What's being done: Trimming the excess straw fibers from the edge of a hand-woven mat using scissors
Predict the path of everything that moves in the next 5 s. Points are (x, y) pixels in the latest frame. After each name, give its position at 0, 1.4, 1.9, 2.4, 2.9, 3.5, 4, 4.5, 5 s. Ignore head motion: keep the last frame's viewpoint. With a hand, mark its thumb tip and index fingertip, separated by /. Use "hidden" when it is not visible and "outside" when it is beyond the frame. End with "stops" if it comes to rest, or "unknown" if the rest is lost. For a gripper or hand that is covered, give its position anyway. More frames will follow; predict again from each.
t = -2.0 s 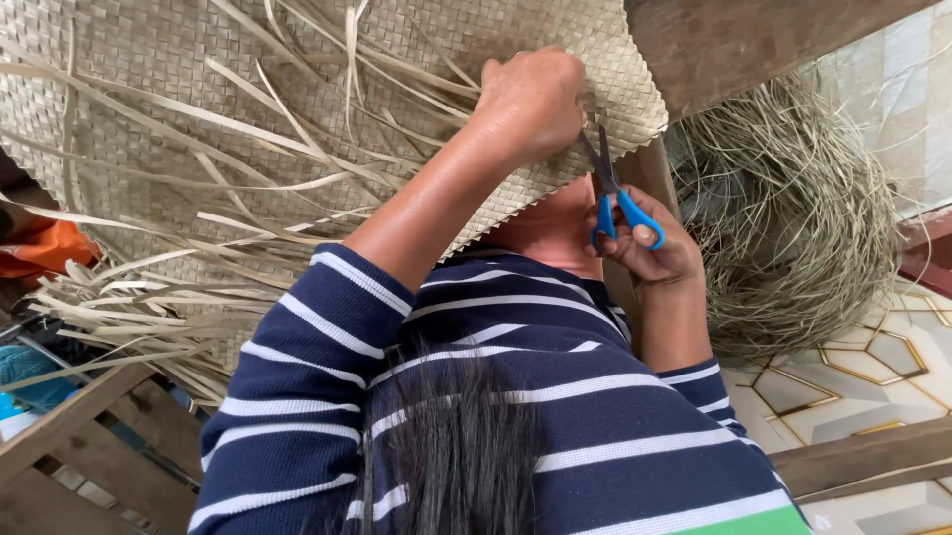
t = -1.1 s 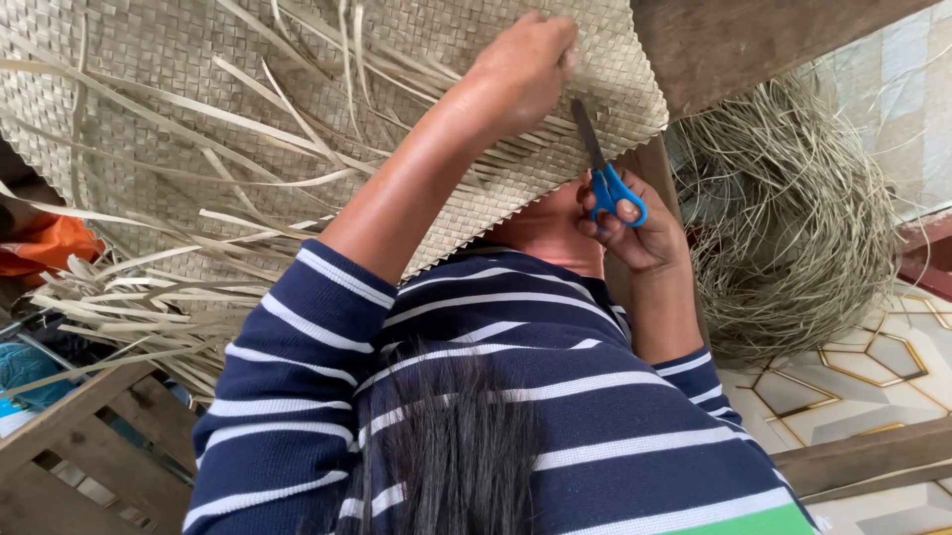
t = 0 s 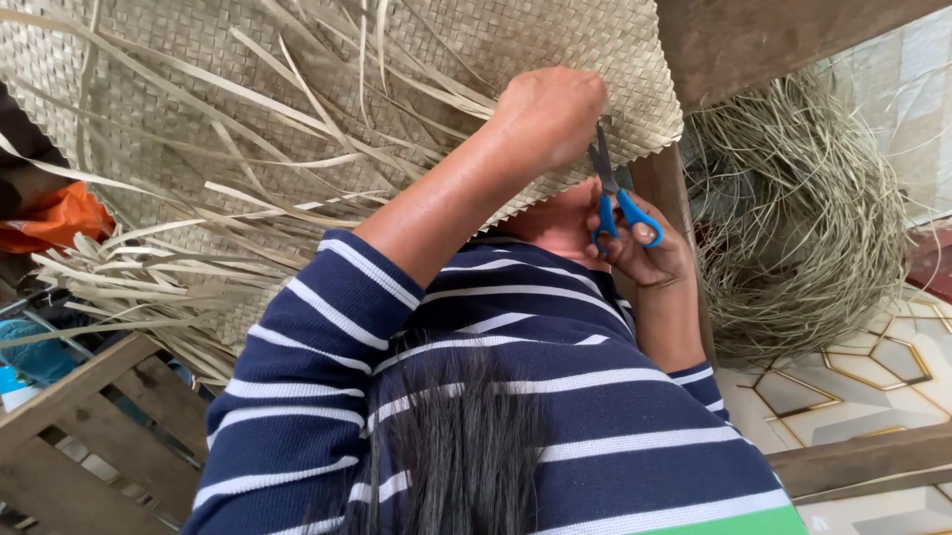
blue-handled scissors: (610, 187) (614, 173) (611, 196) (612, 180) (607, 162) (609, 188) (603, 188) (601, 172) (599, 170)
woven straw mat: (333, 113) (340, 123) (345, 125) (355, 117) (357, 120) (351, 121) (342, 116) (358, 115) (360, 118)
bunch of straw strips: (458, 98) (441, 94) (461, 106) (452, 97) (453, 101) (445, 101) (436, 105) (432, 111) (424, 118)
left hand: (567, 124)/(569, 127) (581, 92)/(565, 79) (568, 118)/(568, 118) (583, 104)/(571, 102) (570, 108)/(566, 105) (552, 107)/(550, 110) (564, 115)/(555, 117) (573, 108)/(557, 113) (570, 108)/(552, 113)
right hand: (638, 229)/(605, 200) (635, 220)/(602, 179) (636, 238)/(606, 208) (640, 225)/(610, 192) (626, 206)/(597, 171) (633, 232)/(602, 198) (631, 234)/(605, 203) (623, 220)/(590, 181) (624, 217)/(595, 180)

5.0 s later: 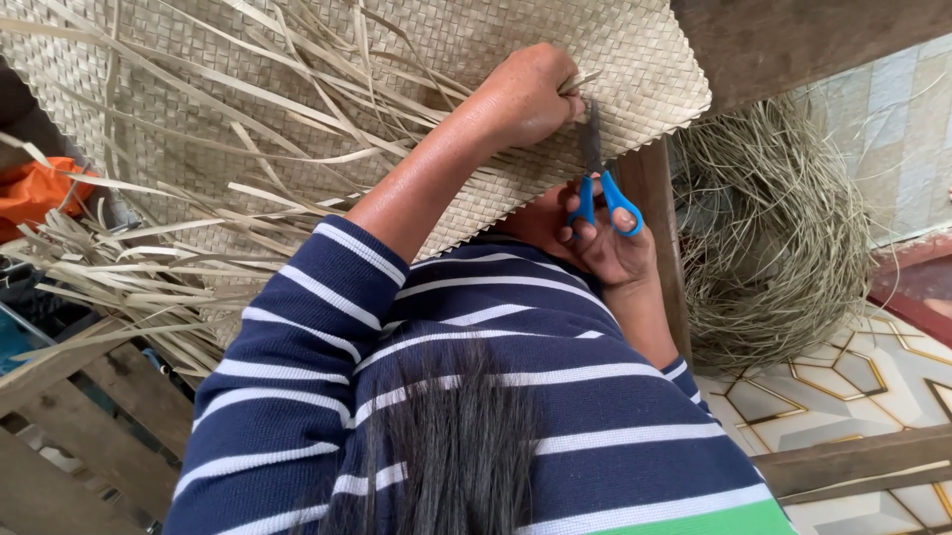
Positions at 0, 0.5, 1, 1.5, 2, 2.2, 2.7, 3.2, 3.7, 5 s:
blue-handled scissors: (595, 169) (594, 170) (589, 166) (604, 179) (588, 182) (585, 175) (584, 175) (581, 197) (576, 179) (639, 137)
woven straw mat: (359, 107) (361, 107) (361, 107) (353, 105) (362, 104) (364, 105) (358, 107) (357, 110) (362, 111) (387, 80)
bunch of straw strips: (424, 110) (417, 110) (414, 109) (431, 105) (420, 104) (417, 105) (416, 101) (408, 105) (404, 106) (411, 92)
left hand: (569, 107)/(551, 112) (572, 109)/(561, 107) (564, 110)/(561, 107) (553, 115)/(546, 105) (562, 112)/(548, 108) (559, 112)/(547, 107) (561, 90)/(551, 84) (548, 122)/(534, 115) (552, 120)/(534, 114) (557, 92)/(547, 79)
right hand: (618, 217)/(591, 180) (611, 220)/(589, 180) (601, 212)/(582, 172) (622, 223)/(591, 184) (613, 226)/(582, 190) (606, 219)/(583, 181) (599, 219)/(583, 187) (608, 239)/(576, 203) (598, 225)/(576, 186) (625, 186)/(635, 138)

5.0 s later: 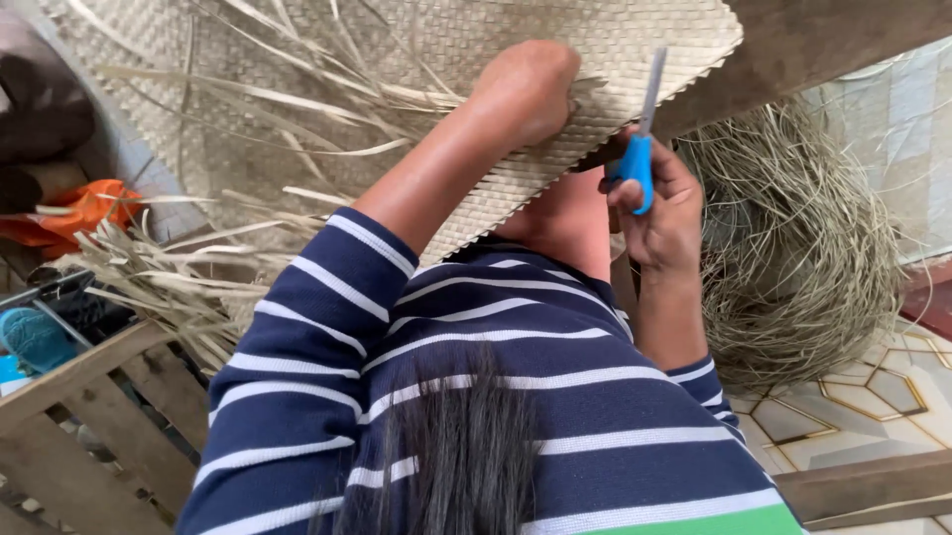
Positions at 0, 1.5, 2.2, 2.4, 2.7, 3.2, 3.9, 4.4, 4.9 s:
blue-handled scissors: (641, 140) (619, 180) (616, 177) (621, 184) (620, 198) (615, 178) (618, 202) (615, 204) (641, 192)
woven straw mat: (402, 89) (446, 105) (438, 106) (438, 103) (441, 106) (444, 108) (450, 109) (441, 110) (462, 96)
bunch of straw strips: (424, 101) (442, 110) (438, 106) (455, 109) (457, 112) (455, 114) (443, 112) (460, 113) (465, 110)
left hand: (563, 99)/(553, 88) (601, 124)/(591, 116) (586, 106)/(577, 111) (568, 118)/(573, 118) (596, 125)/(587, 112) (579, 124)/(583, 123) (570, 91)/(568, 89) (568, 125)/(569, 132) (602, 103)/(592, 100)
right hand: (628, 187)/(638, 141) (630, 225)/(608, 189) (625, 219)/(618, 196) (633, 229)/(619, 199) (638, 240)/(615, 210) (635, 222)/(604, 189) (637, 248)/(615, 215) (636, 246)/(605, 214) (658, 241)/(631, 201)

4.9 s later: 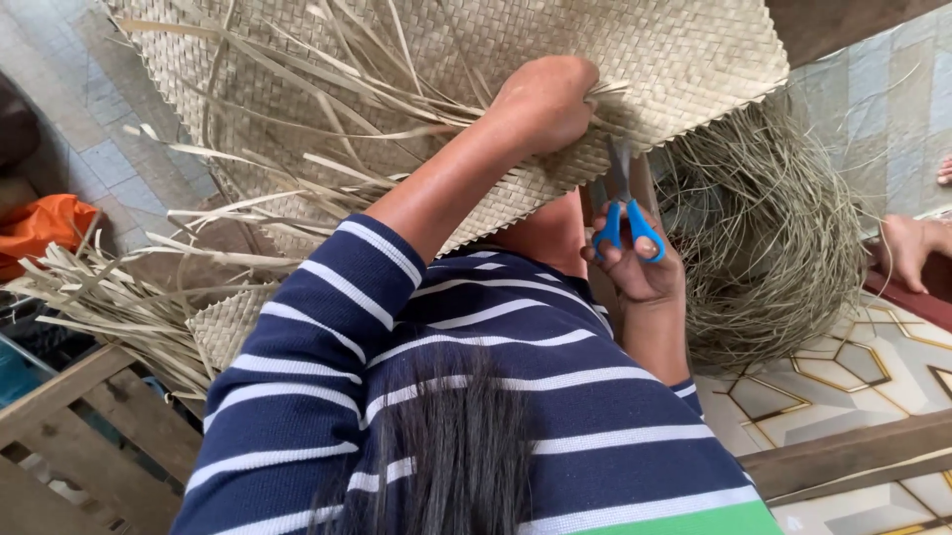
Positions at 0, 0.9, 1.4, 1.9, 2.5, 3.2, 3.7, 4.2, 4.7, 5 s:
blue-handled scissors: (623, 196) (600, 176) (605, 176) (603, 178) (611, 181) (605, 198) (603, 211) (597, 206) (586, 203) (583, 200)
bunch of straw strips: (446, 113) (442, 118) (437, 116) (434, 115) (438, 112) (445, 109) (433, 111) (431, 118) (427, 122) (424, 121)
left hand: (585, 107)/(575, 104) (580, 110)/(574, 106) (582, 121)/(568, 109) (577, 124)/(566, 117) (569, 100)/(567, 82) (542, 141)/(549, 140) (570, 146)/(559, 135) (569, 141)/(577, 127) (565, 146)/(573, 133) (562, 146)/(570, 132)
right hand: (640, 245)/(613, 205) (619, 225)/(597, 197) (621, 224)/(600, 190) (614, 222)/(606, 197) (623, 227)/(613, 201) (626, 240)/(602, 209) (629, 258)/(599, 225) (617, 253)/(588, 219) (593, 251)/(580, 209) (585, 249)/(586, 213)

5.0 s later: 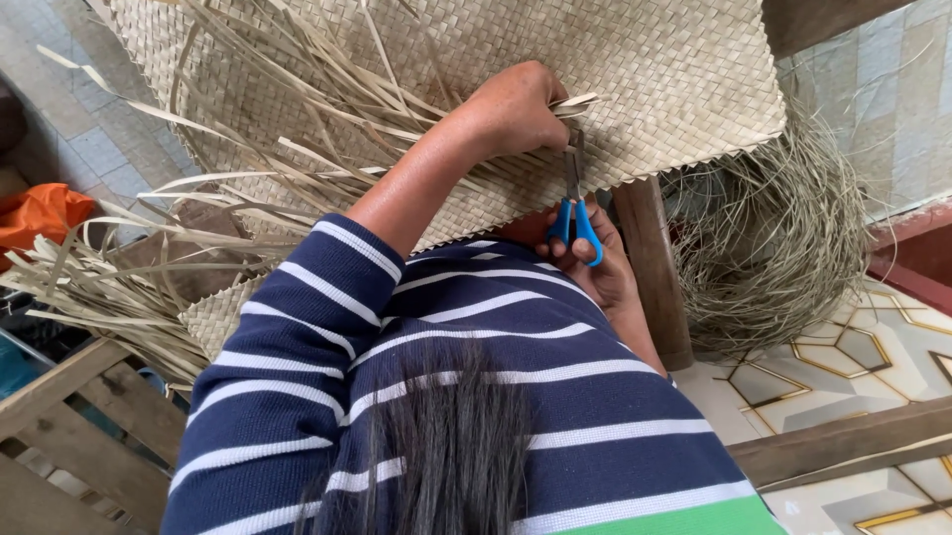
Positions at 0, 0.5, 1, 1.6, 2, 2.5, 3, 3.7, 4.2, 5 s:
blue-handled scissors: (574, 198) (581, 202) (655, 126) (640, 148) (626, 163) (627, 148) (625, 151) (612, 174) (607, 178) (602, 156)
woven straw mat: (440, 104) (438, 103) (467, 74) (485, 69) (480, 76) (485, 82) (478, 86) stops
bunch of straw strips: (411, 122) (410, 118) (433, 92) (454, 88) (447, 88) (446, 92) (437, 90) (465, 99) (453, 104) (455, 102)
left hand: (552, 144)/(559, 129) (563, 128)/(559, 115) (580, 104)/(574, 86) (601, 88)/(599, 68) (597, 85)/(592, 73) (596, 88)/(594, 73) (606, 72)/(596, 70) (594, 91)/(590, 86) (589, 99)/(584, 98) (577, 92)/(581, 88)
right hand: (577, 247)/(577, 211) (582, 241)/(583, 215) (624, 170)/(647, 118) (640, 202)/(640, 136) (639, 218)/(627, 168) (638, 200)/(621, 157) (638, 198)/(631, 164) (628, 220)/(608, 180) (624, 223)/(604, 183) (619, 200)/(599, 172)

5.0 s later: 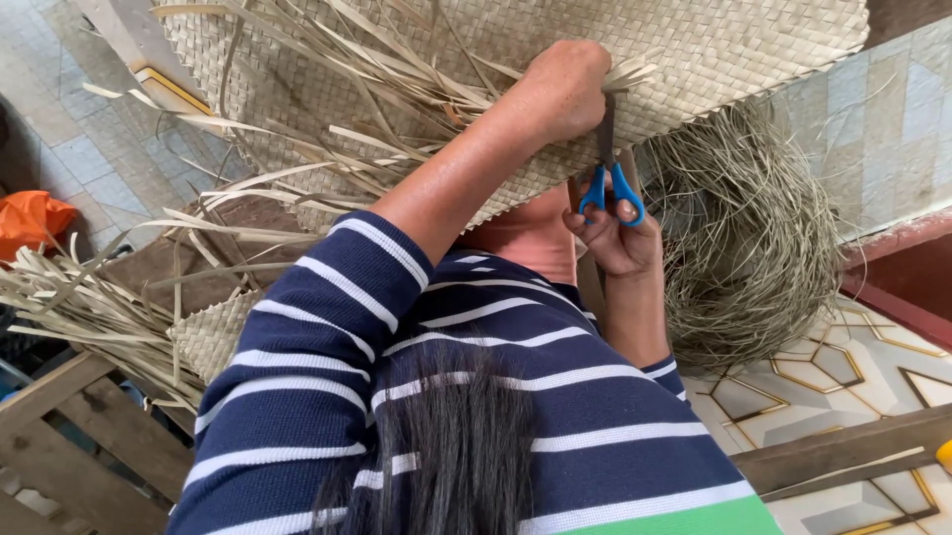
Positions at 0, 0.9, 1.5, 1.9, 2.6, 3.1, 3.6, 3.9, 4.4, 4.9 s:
blue-handled scissors: (607, 162) (611, 159) (605, 173) (601, 174) (601, 165) (603, 179) (603, 184) (589, 190) (584, 174) (582, 174)
bunch of straw strips: (461, 101) (451, 94) (454, 100) (454, 99) (436, 90) (449, 88) (455, 92) (453, 96) stops
left hand: (584, 97)/(588, 94) (575, 84)/(579, 77) (578, 103)/(577, 105) (575, 106)/(576, 112) (582, 92)/(584, 99) (555, 104)/(562, 104) (561, 116)/(565, 114) (565, 115)/(562, 117) (559, 112)/(566, 116) (553, 112)/(561, 113)
right hand: (622, 206)/(604, 178) (619, 203)/(608, 170) (619, 219)/(602, 180) (620, 219)/(600, 188) (615, 205)/(600, 180) (616, 222)/(601, 190) (619, 229)/(599, 192) (610, 235)/(586, 205) (601, 218)/(572, 183) (594, 216)/(574, 182)

